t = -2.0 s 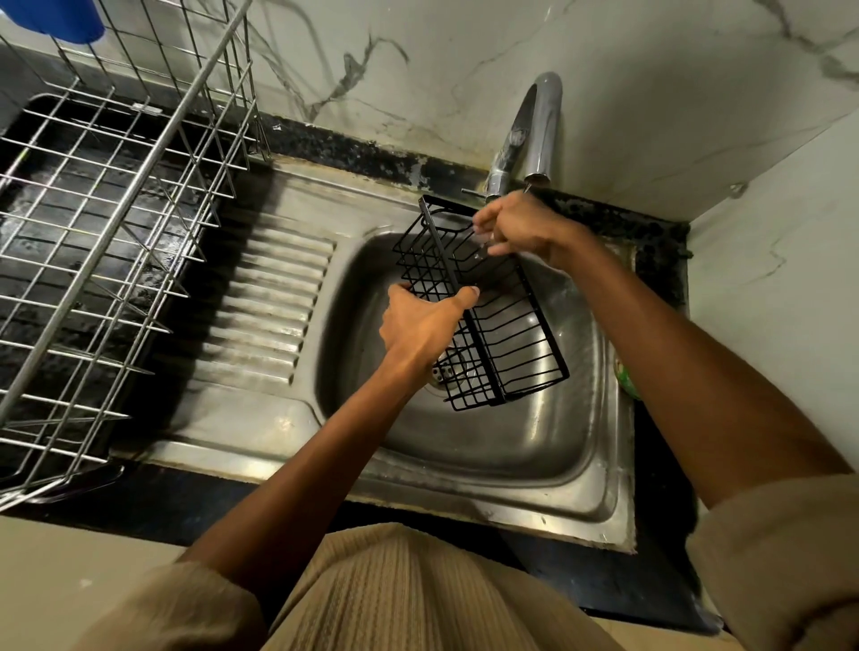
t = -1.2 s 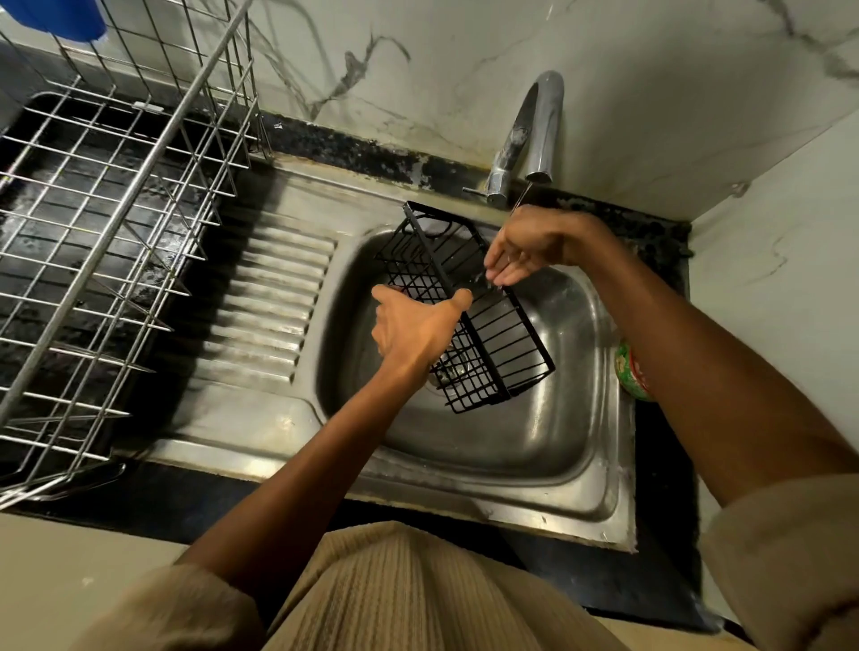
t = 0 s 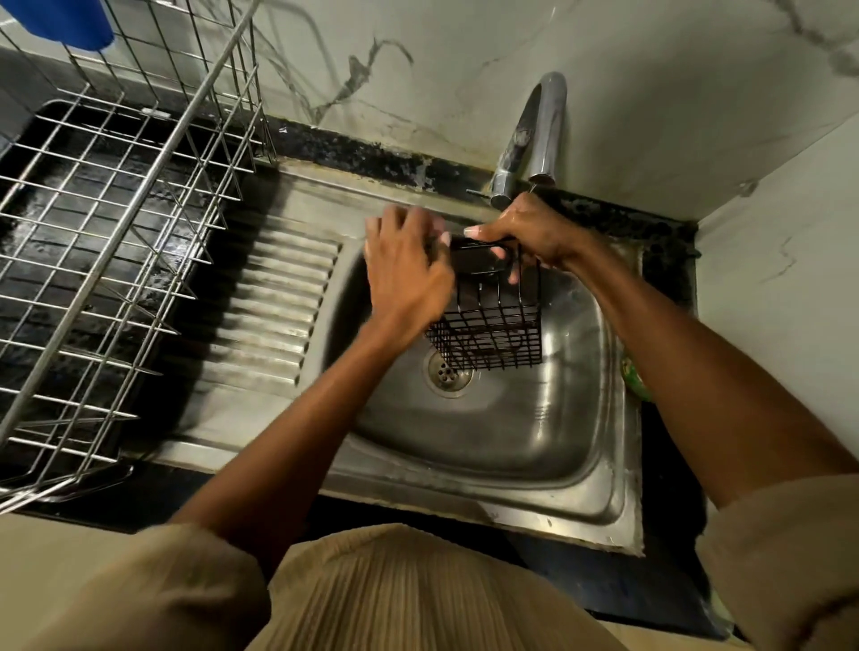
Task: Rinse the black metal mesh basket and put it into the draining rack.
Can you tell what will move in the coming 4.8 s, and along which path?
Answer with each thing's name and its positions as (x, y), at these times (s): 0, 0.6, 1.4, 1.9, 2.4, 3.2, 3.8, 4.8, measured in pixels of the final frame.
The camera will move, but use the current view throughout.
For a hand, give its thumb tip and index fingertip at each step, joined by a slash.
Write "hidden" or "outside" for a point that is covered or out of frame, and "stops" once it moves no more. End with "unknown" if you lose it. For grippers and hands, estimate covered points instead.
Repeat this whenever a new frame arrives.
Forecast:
black wire mesh basket: (483, 302) (481, 304) (481, 300) (489, 296) (482, 308) (468, 284) (474, 302) (469, 308)
left hand: (444, 238)/(439, 233) (474, 256)/(496, 271) (466, 210)/(495, 234) (462, 233)/(498, 264) (459, 257)/(494, 253) (456, 258)/(467, 241) (516, 321)/(522, 321) (447, 252)/(487, 262)
right hand: (469, 233)/(487, 251) (482, 203)/(479, 212) (523, 247)/(488, 248) (520, 242)/(483, 232) (473, 240)/(473, 213) (522, 256)/(518, 263) (473, 276)/(485, 240) (522, 242)/(508, 223)

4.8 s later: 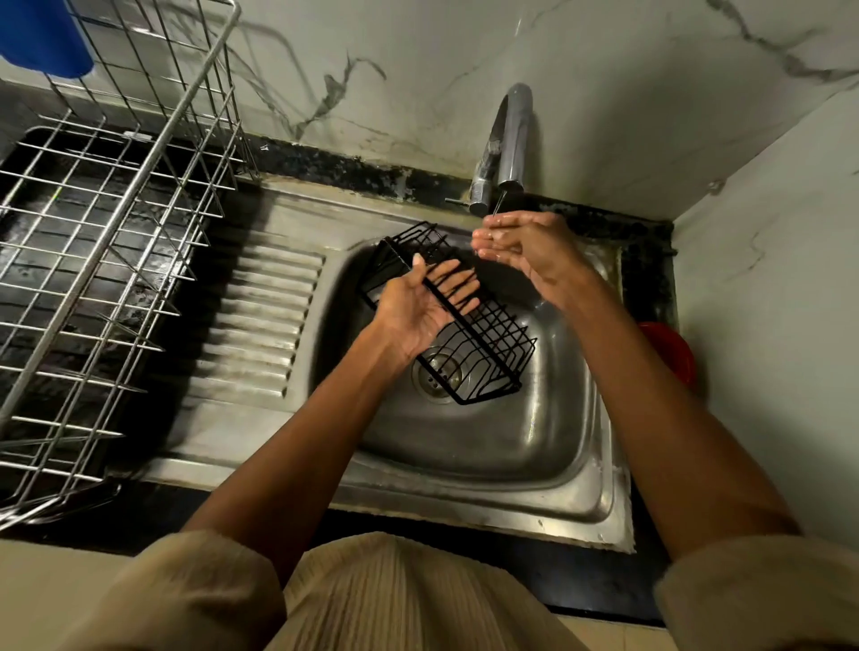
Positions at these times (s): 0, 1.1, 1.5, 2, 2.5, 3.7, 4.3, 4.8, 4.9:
black wire mesh basket: (451, 313) (468, 321) (452, 303) (441, 284) (440, 286) (467, 317) (464, 321) (443, 300) (440, 298)
left hand: (426, 260)/(466, 268) (422, 243)/(494, 275) (401, 235)/(467, 244) (409, 243)/(436, 237) (409, 250)/(433, 237) (417, 273)/(466, 277) (415, 278)/(460, 283) (396, 262)/(435, 259) (395, 262)/(432, 257)
right hand: (499, 246)/(484, 229) (491, 239)/(463, 214) (493, 255)/(459, 248) (501, 254)/(471, 258) (502, 252)/(478, 264) (483, 234)/(448, 218) (487, 239)/(450, 225) (500, 246)/(465, 245) (505, 247)/(470, 249)

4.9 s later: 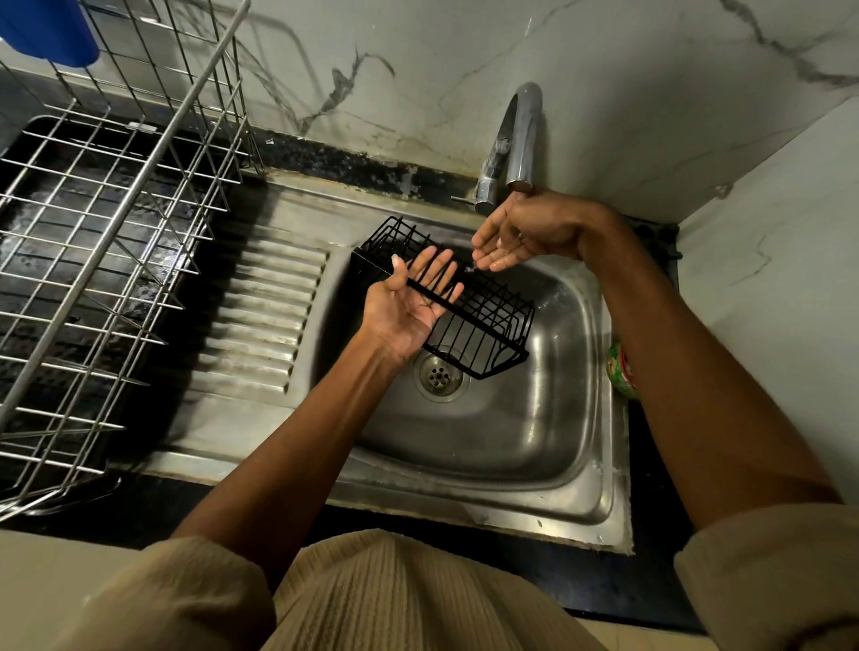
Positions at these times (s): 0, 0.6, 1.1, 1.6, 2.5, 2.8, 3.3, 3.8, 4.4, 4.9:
black wire mesh basket: (444, 297) (432, 289) (430, 294) (432, 291) (462, 320) (454, 330) (459, 313) (457, 317) (460, 310) (465, 306)
left hand: (401, 260)/(437, 256) (390, 262)/(424, 251) (391, 271)/(418, 253) (399, 266)/(425, 247) (439, 288)/(477, 285) (456, 301)/(483, 303) (466, 335)/(481, 325) (463, 336)/(477, 328) (465, 345)/(481, 339) (492, 351)/(501, 344)
right hand: (512, 247)/(477, 249) (519, 240)/(491, 254) (511, 242)/(488, 249) (514, 240)/(496, 242) (501, 243)/(457, 226) (503, 241)/(461, 219) (498, 242)/(467, 231) (505, 240)/(466, 246) (464, 248)/(465, 234) (453, 269)/(476, 230)

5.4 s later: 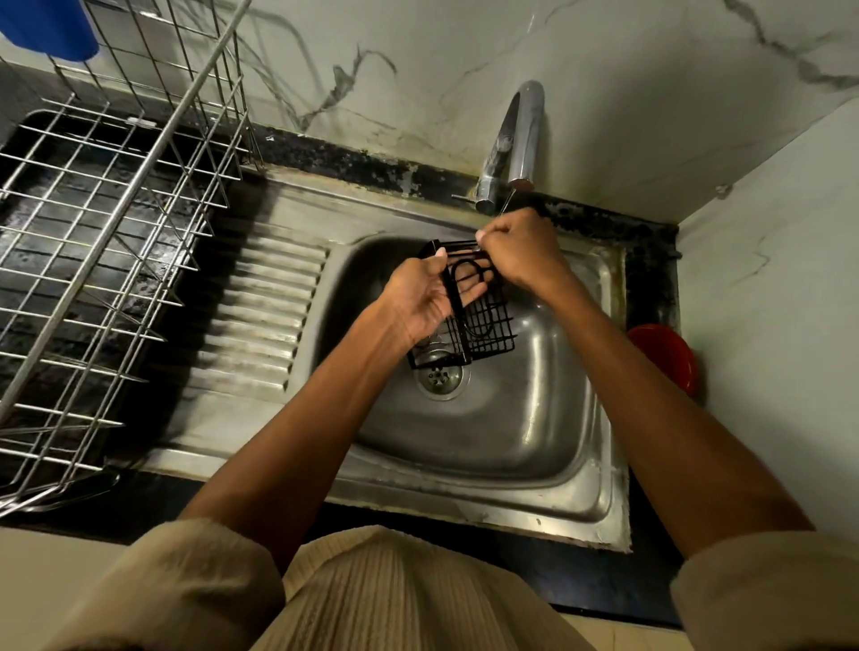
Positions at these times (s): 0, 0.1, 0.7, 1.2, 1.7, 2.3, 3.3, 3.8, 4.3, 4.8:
black wire mesh basket: (462, 303) (461, 307) (461, 323) (464, 309) (441, 301) (436, 288) (435, 286) (449, 297) (463, 302) (465, 307)
left hand: (441, 257)/(477, 264) (441, 263)/(476, 271) (439, 268)/(475, 274) (441, 262)/(477, 258) (437, 259)/(447, 237) (405, 252)/(416, 229) (398, 253)/(410, 231) (419, 259)/(440, 237) (429, 265)/(456, 253) (428, 252)/(458, 239)
right hand: (480, 230)/(478, 247) (488, 227)/(473, 224) (496, 236)/(467, 235) (499, 227)/(478, 226) (518, 247)/(487, 256) (510, 224)/(478, 233) (508, 226)/(481, 231) (514, 234)/(476, 229) (513, 236)/(474, 228) (484, 269)/(470, 224)

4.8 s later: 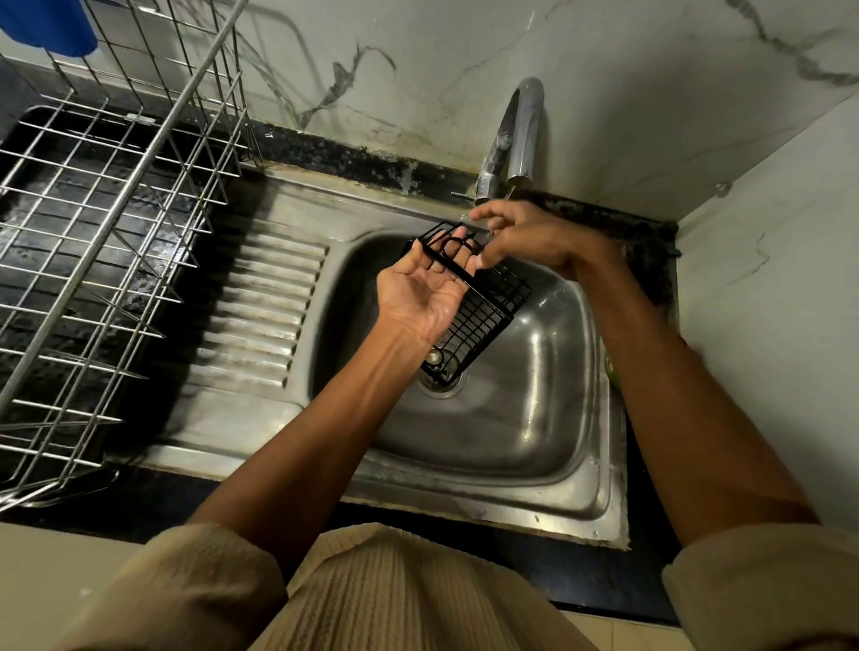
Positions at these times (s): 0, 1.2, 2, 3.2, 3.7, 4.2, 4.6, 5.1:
black wire mesh basket: (464, 303) (462, 307) (442, 298) (444, 292) (453, 316) (449, 286) stops
left hand: (427, 248)/(458, 236) (408, 300)/(407, 312) (459, 320)/(458, 249) (467, 302)/(467, 231) (425, 262)/(449, 268) (432, 269)/(455, 265) (425, 267)/(444, 269) (410, 274)/(430, 273)
right hand: (483, 266)/(469, 220) (530, 254)/(524, 249) (504, 239)/(479, 233) (484, 314)/(474, 248) (454, 287)/(500, 284) (487, 229)/(479, 224) (512, 233)/(479, 244) (496, 226)/(475, 233)

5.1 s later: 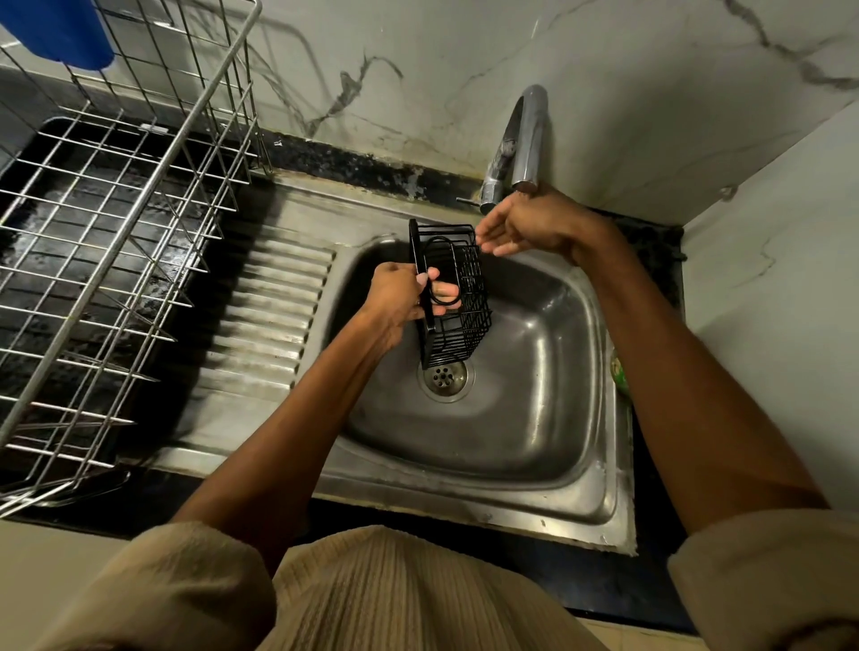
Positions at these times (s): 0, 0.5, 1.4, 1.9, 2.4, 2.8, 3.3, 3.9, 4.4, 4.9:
black wire mesh basket: (450, 293) (453, 307) (454, 307) (447, 287) (443, 290) (475, 307) (474, 307) (467, 290) (474, 309) (457, 313)
left hand: (415, 279)/(436, 278) (428, 286)/(449, 289) (440, 284)/(465, 281) (461, 256)/(470, 253) (454, 251)/(465, 252) (464, 250)/(485, 275) (471, 272)/(488, 292) (396, 302)/(362, 270) (392, 294)/(395, 269) (439, 272)/(421, 229)
right hand: (501, 231)/(480, 238) (503, 236)/(480, 241) (521, 238)/(485, 234) (523, 246)/(486, 257) (514, 232)/(488, 243) (519, 239)/(484, 230) (481, 227)/(492, 229) (543, 264)/(517, 240) (531, 276)/(519, 263) (449, 249)/(425, 220)

